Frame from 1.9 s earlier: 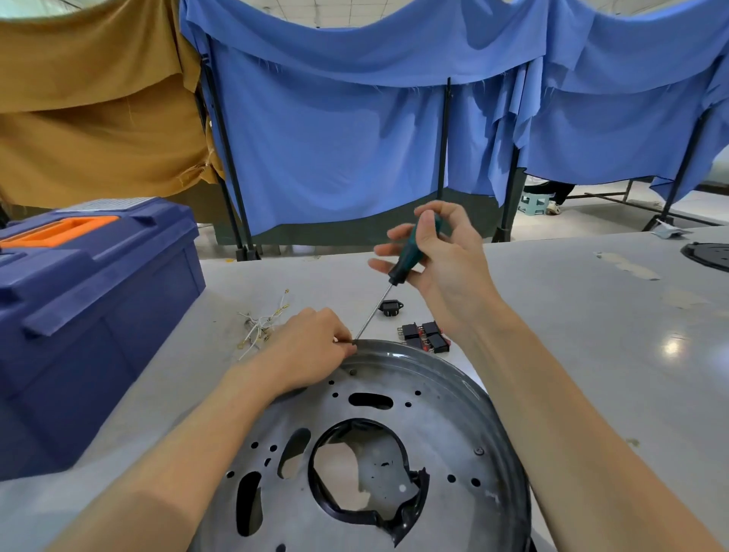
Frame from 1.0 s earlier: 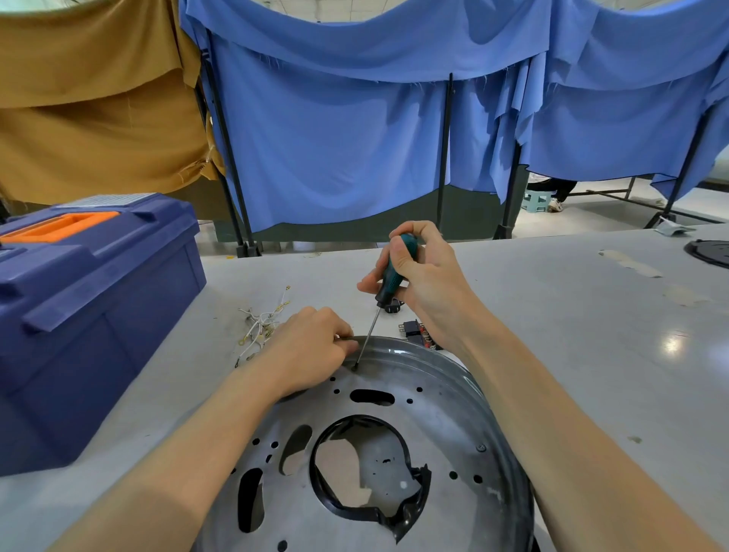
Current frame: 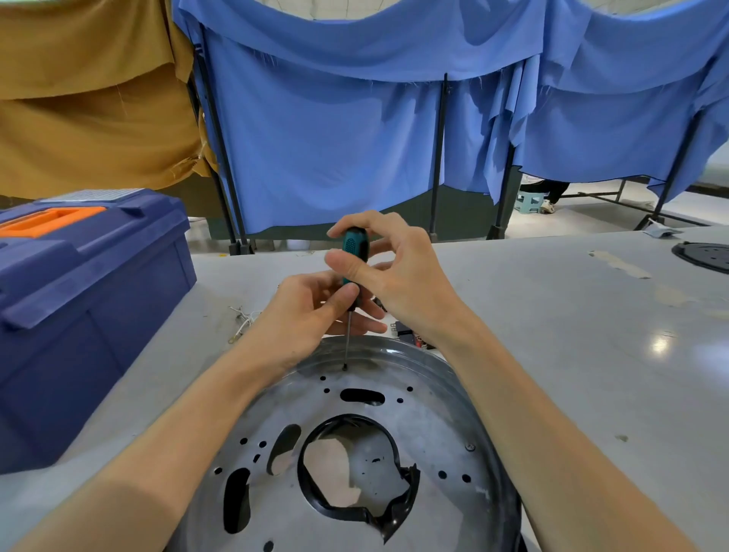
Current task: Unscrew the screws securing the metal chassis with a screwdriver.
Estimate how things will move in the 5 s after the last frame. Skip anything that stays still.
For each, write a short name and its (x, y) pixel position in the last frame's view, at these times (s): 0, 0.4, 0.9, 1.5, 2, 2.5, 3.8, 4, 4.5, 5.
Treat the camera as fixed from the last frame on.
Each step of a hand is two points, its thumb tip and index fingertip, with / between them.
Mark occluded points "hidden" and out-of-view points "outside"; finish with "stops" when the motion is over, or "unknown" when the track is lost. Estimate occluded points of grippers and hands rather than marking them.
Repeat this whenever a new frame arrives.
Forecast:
left hand: (353, 286)/(370, 294) (371, 297)/(358, 296) (352, 290)/(365, 295) (350, 288)/(367, 292) (359, 300)/(344, 301) (366, 299)/(354, 306) (349, 293)/(363, 291) (358, 313)/(350, 301) stops
right hand: (327, 252)/(328, 234) (350, 261)/(325, 225) (358, 254)/(339, 205) (360, 255)/(334, 228) (348, 259)/(328, 227) (337, 255)/(332, 213) (350, 257)/(327, 221) (318, 262)/(314, 223) stops

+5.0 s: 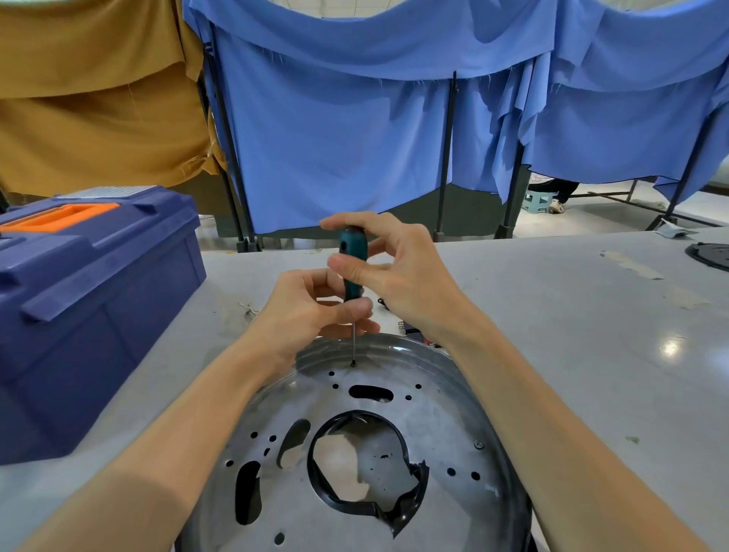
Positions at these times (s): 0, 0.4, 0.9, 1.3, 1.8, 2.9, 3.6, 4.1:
left hand: (368, 306)/(358, 300) (367, 300)/(367, 298) (360, 301)/(361, 296) (361, 294)/(369, 294) (357, 296)/(368, 290) (365, 304)/(354, 302) (360, 298)/(365, 296) (363, 306)/(358, 297)
right hand: (330, 257)/(321, 221) (340, 253)/(328, 232) (343, 258)/(332, 232) (355, 253)/(333, 219) (347, 255)/(331, 225) (336, 256)/(326, 213) (346, 260)/(327, 225) (329, 261)/(322, 212)

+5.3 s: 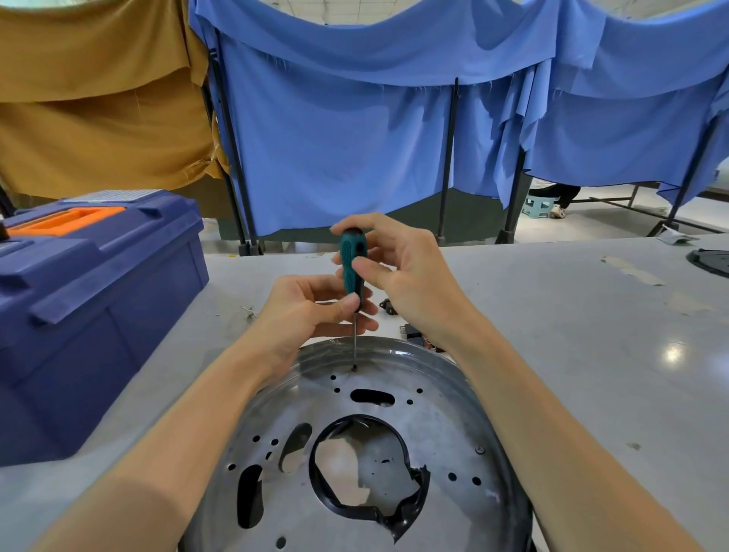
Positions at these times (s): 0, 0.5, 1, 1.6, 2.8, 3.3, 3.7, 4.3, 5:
left hand: (358, 303)/(366, 297) (360, 301)/(367, 295) (362, 310)/(362, 292) (357, 291)/(374, 292) (366, 308)/(360, 303) (369, 312)/(366, 300) (365, 314)/(357, 305) (368, 304)/(365, 300) (368, 312)/(367, 299)
right hand: (352, 264)/(332, 232) (339, 263)/(332, 233) (334, 266)/(328, 223) (356, 266)/(350, 205) (334, 260)/(328, 231) (328, 264)/(323, 228) (331, 262)/(326, 226) (338, 265)/(330, 212) (333, 266)/(326, 233)

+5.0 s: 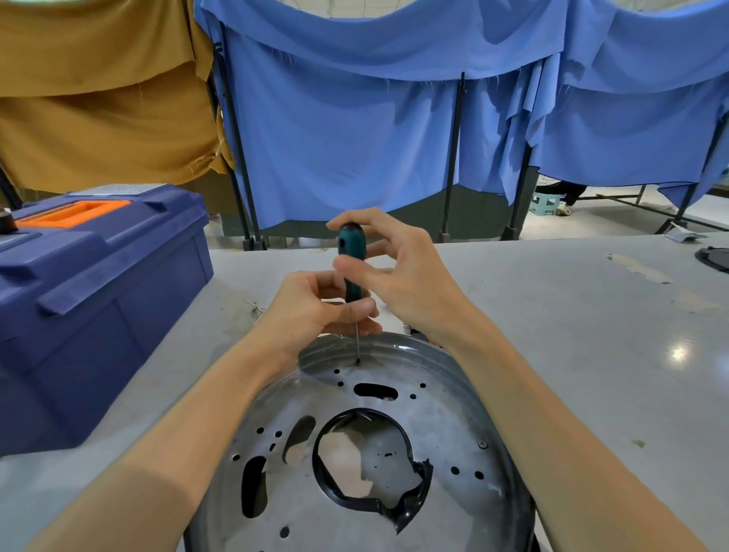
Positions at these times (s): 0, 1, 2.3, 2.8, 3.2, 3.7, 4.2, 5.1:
left hand: (372, 306)/(371, 294) (362, 290)/(375, 289) (369, 301)/(369, 294) (366, 288)/(379, 290) (362, 285)/(380, 298) (366, 297)/(373, 296) (369, 293)/(372, 297) (361, 292)/(374, 295)
right hand: (338, 259)/(331, 226) (358, 248)/(349, 208) (338, 255)/(339, 225) (357, 257)/(347, 215) (359, 253)/(350, 214) (353, 249)/(343, 220) (343, 255)/(343, 225) (363, 251)/(349, 220)

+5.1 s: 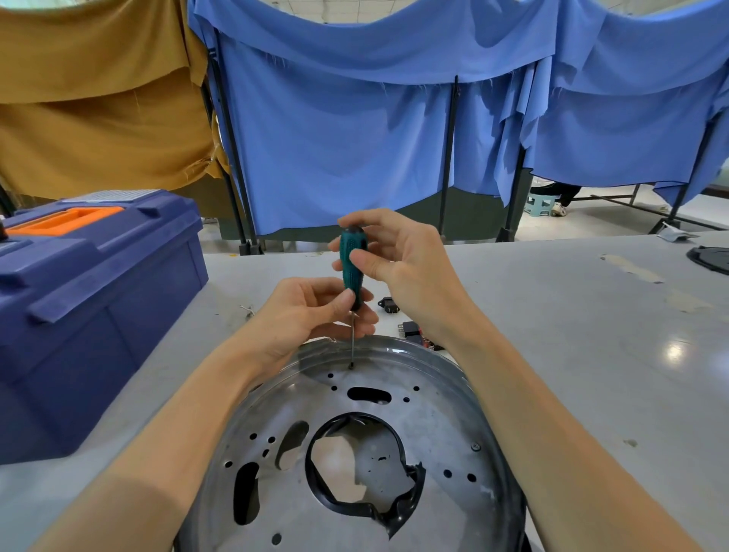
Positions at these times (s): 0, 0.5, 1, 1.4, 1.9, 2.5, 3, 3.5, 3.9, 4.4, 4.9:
right hand: (354, 255)/(340, 225) (333, 257)/(330, 230) (340, 256)/(337, 219) (352, 252)/(343, 214) (348, 249)/(339, 229) (353, 255)/(344, 213) (342, 247)/(335, 225) (348, 255)/(340, 219) (355, 253)/(345, 212) (340, 253)/(335, 227) (343, 252)/(339, 216)

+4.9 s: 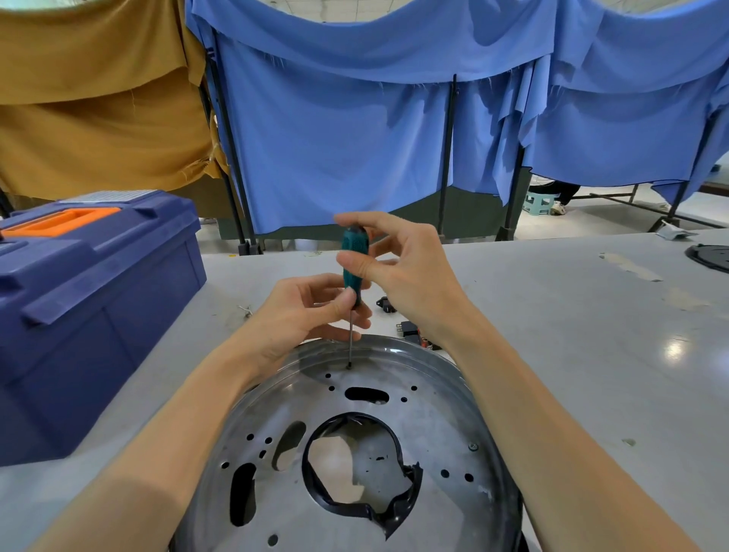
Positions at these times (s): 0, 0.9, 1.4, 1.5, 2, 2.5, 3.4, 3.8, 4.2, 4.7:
teal-handled screwdriver: (352, 286) (351, 286) (352, 287) (352, 286) (352, 285) (353, 286) (378, 313) (380, 322) stops
left hand: (354, 295)/(365, 294) (354, 304)/(357, 301) (356, 296)/(363, 297) (349, 289)/(366, 296) (351, 302)/(358, 300) (357, 301)/(361, 298) (358, 349)/(357, 334) (356, 356)/(354, 352) (355, 355)/(355, 360) (357, 359)/(350, 358)
right hand: (339, 252)/(336, 215) (342, 250)/(335, 229) (334, 256)/(331, 224) (351, 253)/(342, 215) (348, 250)/(338, 231) (334, 254)/(332, 222) (367, 341)/(373, 323) (378, 355)/(386, 331) stops

